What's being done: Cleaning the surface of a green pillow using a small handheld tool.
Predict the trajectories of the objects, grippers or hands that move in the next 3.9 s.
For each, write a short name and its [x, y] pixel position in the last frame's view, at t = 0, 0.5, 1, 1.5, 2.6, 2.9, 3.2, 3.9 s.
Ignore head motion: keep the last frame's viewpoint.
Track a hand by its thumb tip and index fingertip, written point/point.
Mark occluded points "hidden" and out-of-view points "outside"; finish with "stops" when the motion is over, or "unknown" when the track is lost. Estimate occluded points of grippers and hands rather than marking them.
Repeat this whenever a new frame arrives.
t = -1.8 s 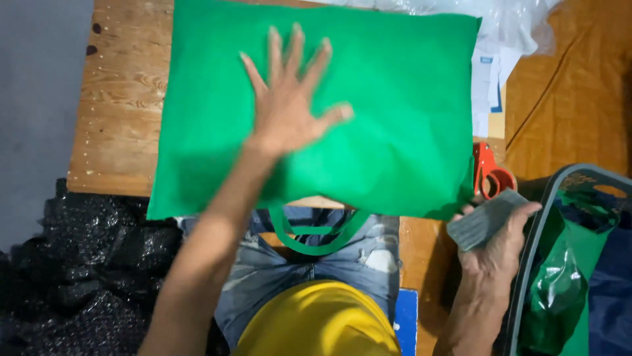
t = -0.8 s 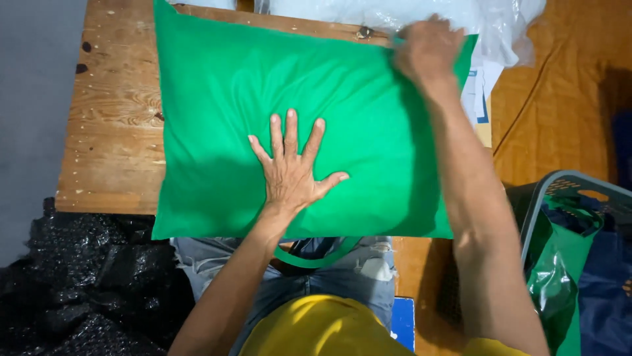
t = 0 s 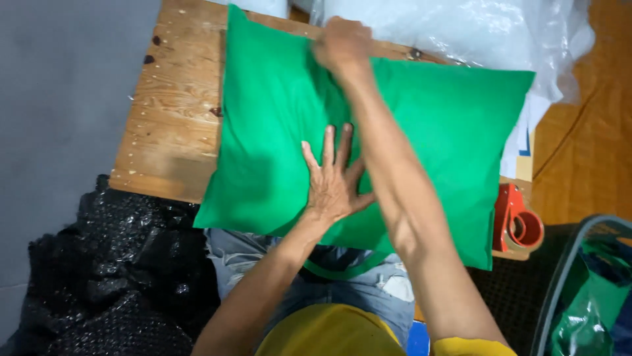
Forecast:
small teal brush: [320, 37] [226, 16] [207, 197] [269, 37] [438, 71] [536, 91] [383, 81] [507, 90]
left hand: [383, 190]/[370, 152] [373, 185]/[370, 149] [390, 191]/[373, 137] [381, 189]/[367, 140] [390, 189]/[370, 132] [392, 183]/[372, 127] [355, 112]/[340, 67] [352, 109]/[331, 66]
right hand: [325, 41]/[333, 39] [258, 31]/[254, 37] [212, 218]/[213, 204] [271, 53]/[268, 31] [425, 82]/[431, 62] [532, 100]/[551, 86] [371, 108]/[377, 69] [502, 105]/[527, 78]

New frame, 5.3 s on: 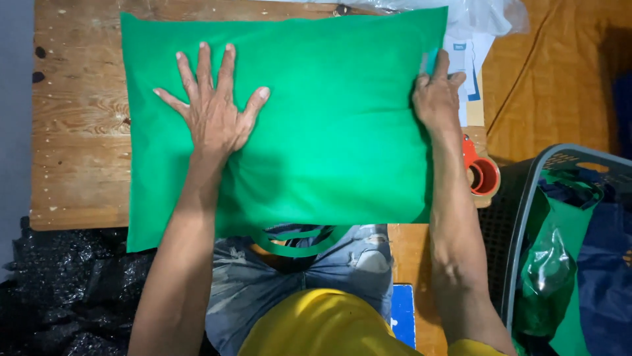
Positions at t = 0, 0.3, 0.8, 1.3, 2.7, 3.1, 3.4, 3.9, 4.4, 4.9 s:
small teal brush: [432, 64] [447, 67] [313, 92] [429, 93] [421, 109] [347, 118] [382, 123] [456, 125] [395, 135] [433, 135]
left hand: [267, 91]/[229, 46] [264, 92]/[228, 48] [263, 91]/[226, 49] [263, 90]/[227, 46] [289, 108]/[257, 59] stops
right hand: [428, 75]/[443, 51] [444, 77]/[460, 57] [309, 128]/[298, 79] [429, 103]/[441, 77] [427, 121]/[431, 94] [335, 112]/[345, 132] [366, 146]/[375, 105] [447, 136]/[474, 109] [377, 158]/[391, 116] [418, 154]/[458, 122]

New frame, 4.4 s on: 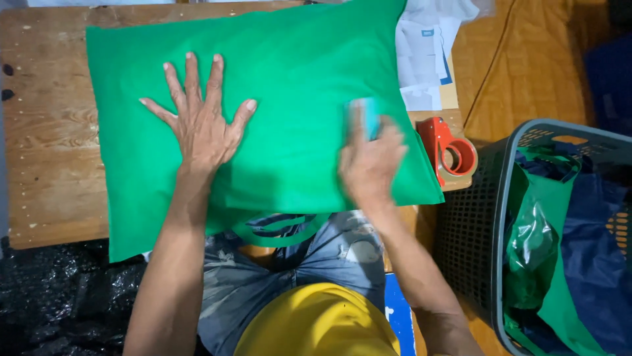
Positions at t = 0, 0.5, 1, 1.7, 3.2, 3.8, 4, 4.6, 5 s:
small teal brush: [365, 120] [398, 115] [402, 126] [347, 152] [404, 113] [309, 163] [416, 153] stops
left hand: [254, 103]/[217, 57] [254, 101]/[216, 58] [272, 126]/[245, 89] [269, 123]/[243, 86] [268, 117]/[242, 80] [267, 114]/[240, 78] [275, 119]/[245, 80] [303, 208]/[303, 206] [290, 185]/[292, 190]
right hand: [351, 145]/[359, 101] [387, 135]/[420, 99] [397, 138]/[412, 110] [339, 176]/[345, 143] [401, 126]/[415, 99] [297, 169]/[300, 161] [400, 163]/[429, 142] stops

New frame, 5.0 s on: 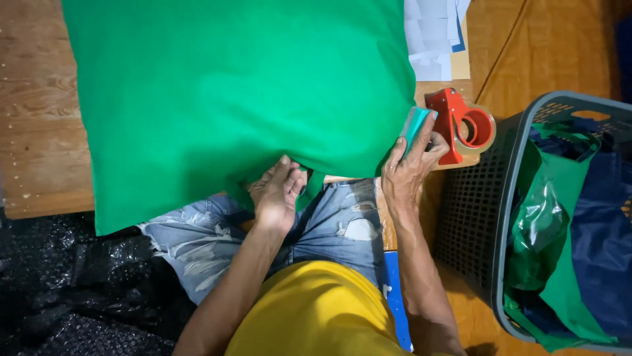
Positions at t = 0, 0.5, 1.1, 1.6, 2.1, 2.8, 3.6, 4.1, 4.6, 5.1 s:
green pillow in fabric bag with handles: [247, 84] [244, 84] [248, 86] [256, 93] [251, 96] [250, 89] [233, 108] [233, 108] [238, 101] [236, 110]
small teal brush: [417, 130] [415, 129] [418, 131] [294, 171] [327, 164] [428, 167] [267, 185] [248, 203] [293, 166] [130, 175]
left hand: [286, 160]/[287, 165] [295, 163]/[291, 161] [306, 170]/[292, 179] [297, 194]/[302, 197] [295, 194]/[296, 191] [284, 195]/[288, 196] [263, 205]/[258, 200] [267, 205]/[238, 197] [301, 174]/[267, 159] [150, 174]/[93, 183]
right hand: [404, 140]/[434, 115] [403, 139]/[433, 116] [404, 142]/[435, 118] [292, 189]/[282, 163] [320, 178]/[322, 161] [416, 175]/[449, 159] [263, 206]/[284, 165] [296, 115]/[295, 76] [263, 145]/[270, 71] [263, 146]/[269, 76]

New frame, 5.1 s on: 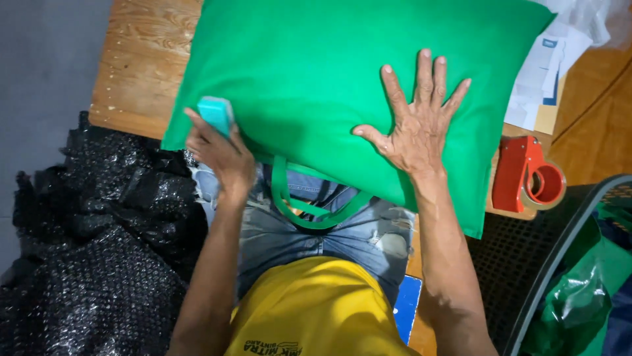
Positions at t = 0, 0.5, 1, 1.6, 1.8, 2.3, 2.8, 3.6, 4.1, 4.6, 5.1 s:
green pillow in fabric bag with handles: [346, 89] [349, 85] [345, 84] [347, 79] [351, 78] [353, 76] [358, 74] [360, 69] [355, 69] [361, 66] [356, 63]
small teal brush: [216, 118] [146, 108] [373, 128] [338, 79] [350, 95] [268, 41] [203, 26] outside [421, 49] outside outside
left hand: [231, 124]/[185, 114] [160, 119]/[129, 114] [380, 144]/[375, 114] [336, 109]/[320, 89] [353, 115]/[345, 96] [278, 60]/[257, 43] [207, 33]/[186, 7] [220, 5]/outside [415, 78]/[430, 33] outside outside
right hand: [352, 131]/[384, 67] [361, 121]/[383, 70] [409, 95]/[413, 62] [419, 94]/[419, 63] [422, 94]/[418, 65] [421, 94]/[417, 67] [422, 95]/[425, 60] [424, 94]/[444, 58] [420, 99]/[444, 65] [423, 96]/[434, 61] [424, 100]/[418, 71]

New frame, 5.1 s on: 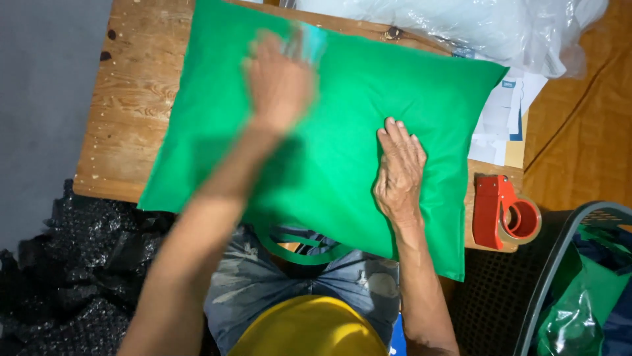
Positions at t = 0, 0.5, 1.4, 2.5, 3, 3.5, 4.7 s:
green pillow in fabric bag with handles: [321, 131] [323, 130] [326, 128] [326, 128] [326, 132] [312, 153] [318, 149]
small teal brush: [307, 44] [350, 30] [400, 39] [212, 7] [180, 120] [249, 275] [250, 240]
left hand: [303, 63]/[295, 28] [349, 48]/[336, 9] [394, 48]/[386, 41] [211, 12]/outside [176, 138]/[172, 105] [252, 291]/[244, 261] [222, 230]/[254, 223]
right hand: [389, 157]/[381, 132] [390, 160]/[380, 133] [392, 155]/[382, 130] [387, 150]/[377, 125] [384, 150]/[373, 130] [332, 196]/[326, 173] [254, 259]/[251, 232]

